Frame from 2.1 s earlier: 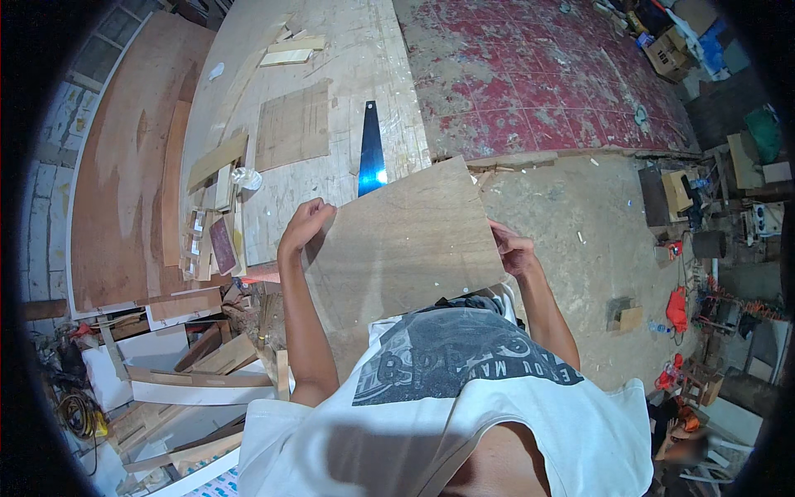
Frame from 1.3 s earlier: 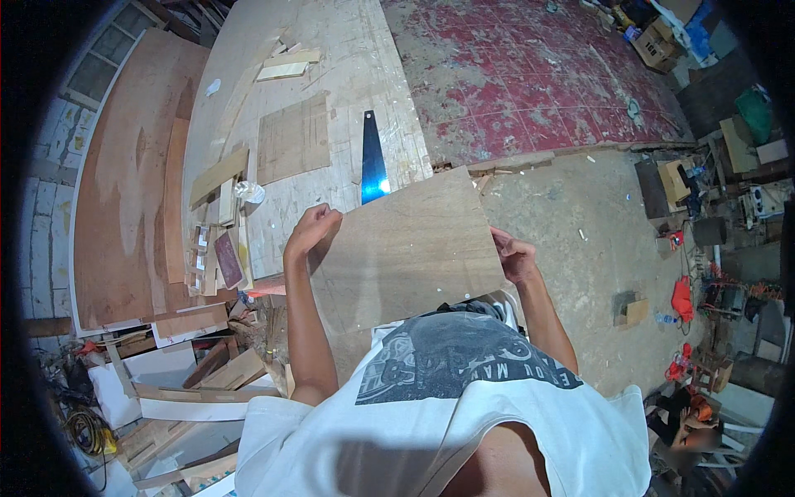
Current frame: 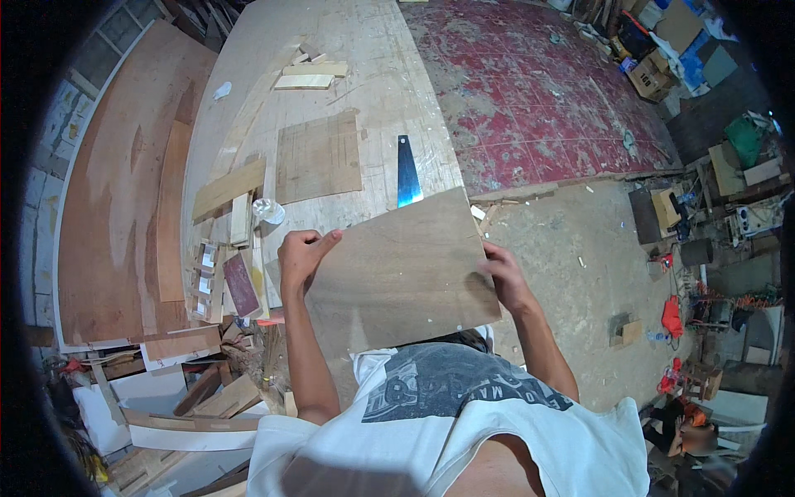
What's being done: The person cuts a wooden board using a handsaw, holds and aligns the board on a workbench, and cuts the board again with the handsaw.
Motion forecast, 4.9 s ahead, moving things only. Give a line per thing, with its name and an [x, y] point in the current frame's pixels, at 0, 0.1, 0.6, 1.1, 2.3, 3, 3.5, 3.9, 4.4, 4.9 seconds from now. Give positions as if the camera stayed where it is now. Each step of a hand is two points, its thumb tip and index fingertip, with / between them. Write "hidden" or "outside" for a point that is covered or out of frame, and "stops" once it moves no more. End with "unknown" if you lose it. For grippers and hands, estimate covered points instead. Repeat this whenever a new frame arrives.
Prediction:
thin plywood board: [400, 276] [399, 263] [368, 204] [346, 203] [395, 222] [410, 228] [426, 234] [428, 234] [429, 240] [450, 253]
handsaw with orange and black handle: [409, 189] [409, 189] [424, 248] [412, 223] [437, 219] [502, 225] [519, 257] [502, 262] [478, 268] [500, 279]
left hand: [336, 230]/[316, 255] [323, 222]/[307, 249] [309, 206]/[307, 242] [288, 206]/[289, 238] [370, 262]/[359, 255] [446, 248]/[444, 249] [471, 244]/[466, 245] [415, 239]/[399, 235] [415, 258]/[388, 249] [437, 274]/[411, 264]
right hand: [478, 260]/[465, 244] [499, 242]/[472, 228] [418, 300]/[406, 273] [413, 300]/[409, 278] [441, 255]/[436, 253] [507, 277]/[502, 275] [520, 290]/[516, 290] [496, 281]/[495, 277] [470, 279]/[476, 288] [491, 294]/[494, 301]

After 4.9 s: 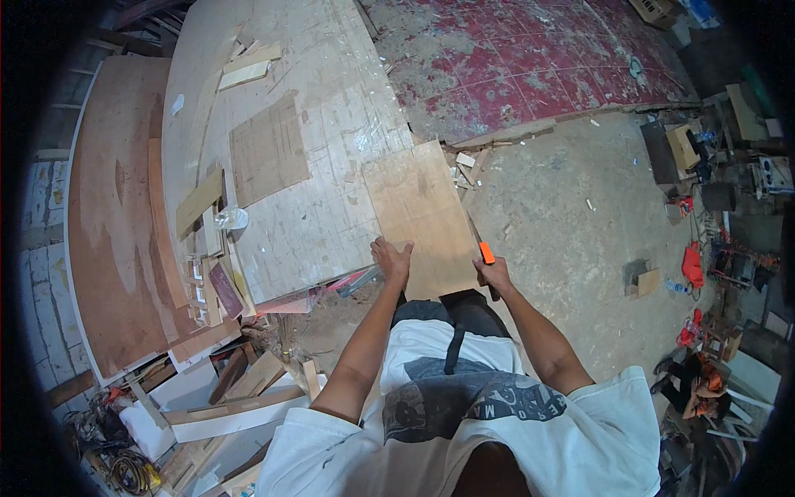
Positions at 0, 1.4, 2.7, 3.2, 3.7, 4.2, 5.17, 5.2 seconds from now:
thin plywood board: [422, 221] [438, 226] [429, 222] [428, 225] stops
handsaw with orange and black handle: [481, 244] [490, 246] [435, 189] [434, 184] [427, 177] [431, 182] [428, 170] [429, 169]
left hand: [410, 246]/[382, 239] [411, 175]/[398, 158] [407, 178]/[398, 161] stops
right hand: [473, 260]/[476, 268] [486, 263]/[489, 265] [440, 236]/[447, 237] [436, 236]/[441, 233] [428, 227]/[432, 221] [432, 235]/[436, 232] [431, 215]/[435, 211] [430, 214]/[434, 210]

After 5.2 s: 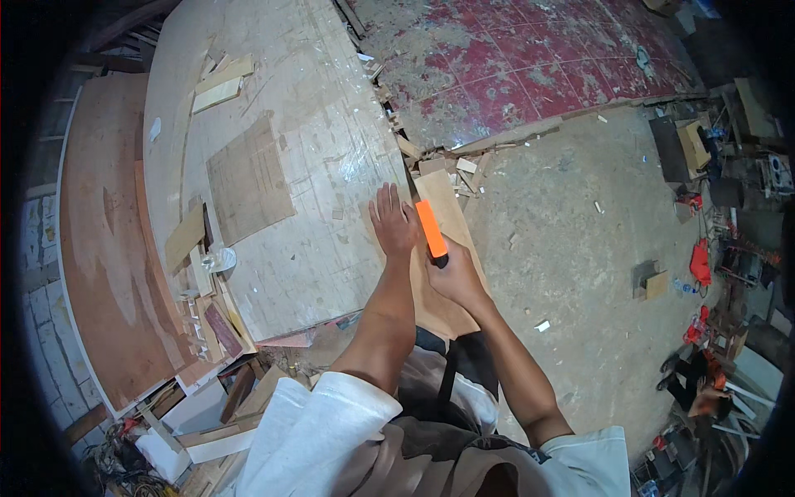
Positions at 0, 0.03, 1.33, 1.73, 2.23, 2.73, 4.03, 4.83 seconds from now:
handsaw with orange and black handle: [422, 209] [423, 207] [429, 230] [421, 208] [416, 198] [425, 223] [427, 232] [411, 198]
right hand: [428, 263]/[433, 258] [426, 262]/[432, 256] [429, 283]/[436, 285] [423, 253]/[429, 255] [419, 240]/[424, 242] [430, 272]/[437, 275] [429, 283]/[436, 285] [413, 234]/[420, 236]

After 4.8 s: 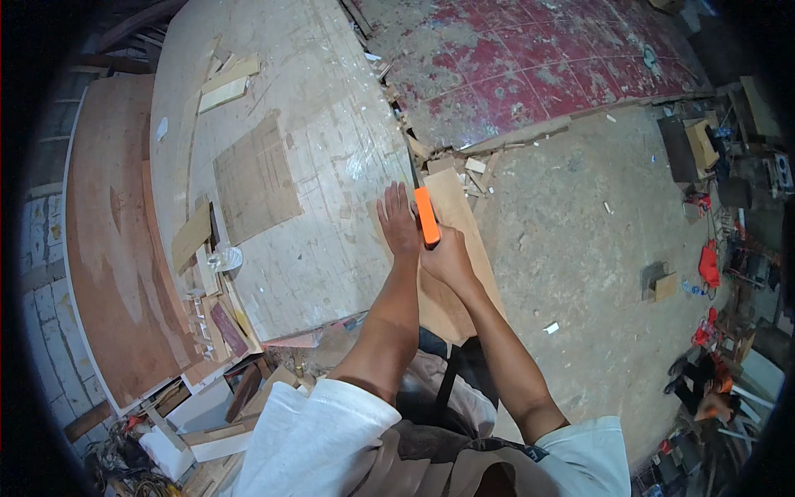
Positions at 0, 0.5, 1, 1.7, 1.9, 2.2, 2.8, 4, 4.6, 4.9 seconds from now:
handsaw with orange and black handle: [421, 196] [436, 224] [427, 212] [426, 184] [426, 186] [433, 216] [436, 204] [441, 230] [434, 228] [432, 214]
right hand: [423, 233]/[430, 235] [436, 280]/[442, 280] [428, 269]/[430, 262] [425, 213]/[432, 200] [428, 224]/[434, 198] [436, 282]/[443, 262] [434, 247]/[435, 236] [436, 288]/[434, 269] [439, 293]/[435, 271] [432, 269]/[433, 251]

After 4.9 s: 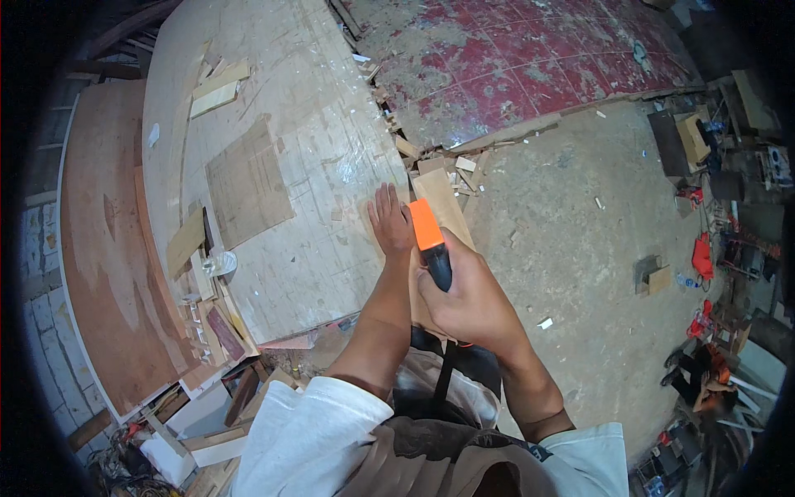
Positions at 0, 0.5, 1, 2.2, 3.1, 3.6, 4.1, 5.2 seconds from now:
handsaw with orange and black handle: [422, 220] [428, 207] [419, 197] [415, 187] [419, 209] [419, 196] [426, 199] [416, 194]
right hand: [423, 274]/[424, 256] [430, 253]/[433, 244] [418, 230]/[417, 213] [416, 223]/[415, 209] [427, 261]/[428, 247] [420, 238]/[421, 229] [427, 240]/[429, 231] [419, 231]/[417, 219]

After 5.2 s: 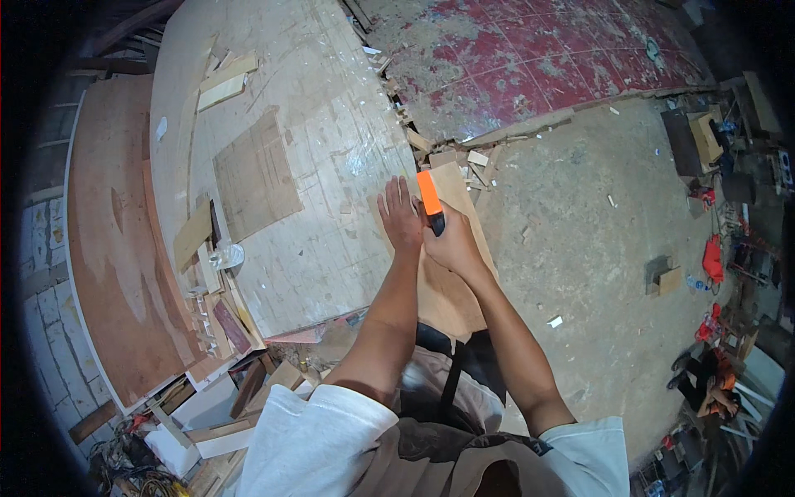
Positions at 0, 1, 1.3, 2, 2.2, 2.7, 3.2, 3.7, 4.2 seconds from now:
handsaw with orange and black handle: [426, 188] [437, 213] [430, 208] [440, 227] [430, 186] [438, 198] [444, 232] [449, 249] [438, 238]
right hand: [429, 226]/[427, 213] [440, 259]/[440, 249] [431, 254]/[431, 241] [438, 279]/[442, 269] [430, 218]/[430, 207] [436, 247]/[436, 230] [450, 287]/[456, 283] [452, 303]/[455, 299] [443, 290]/[444, 281]

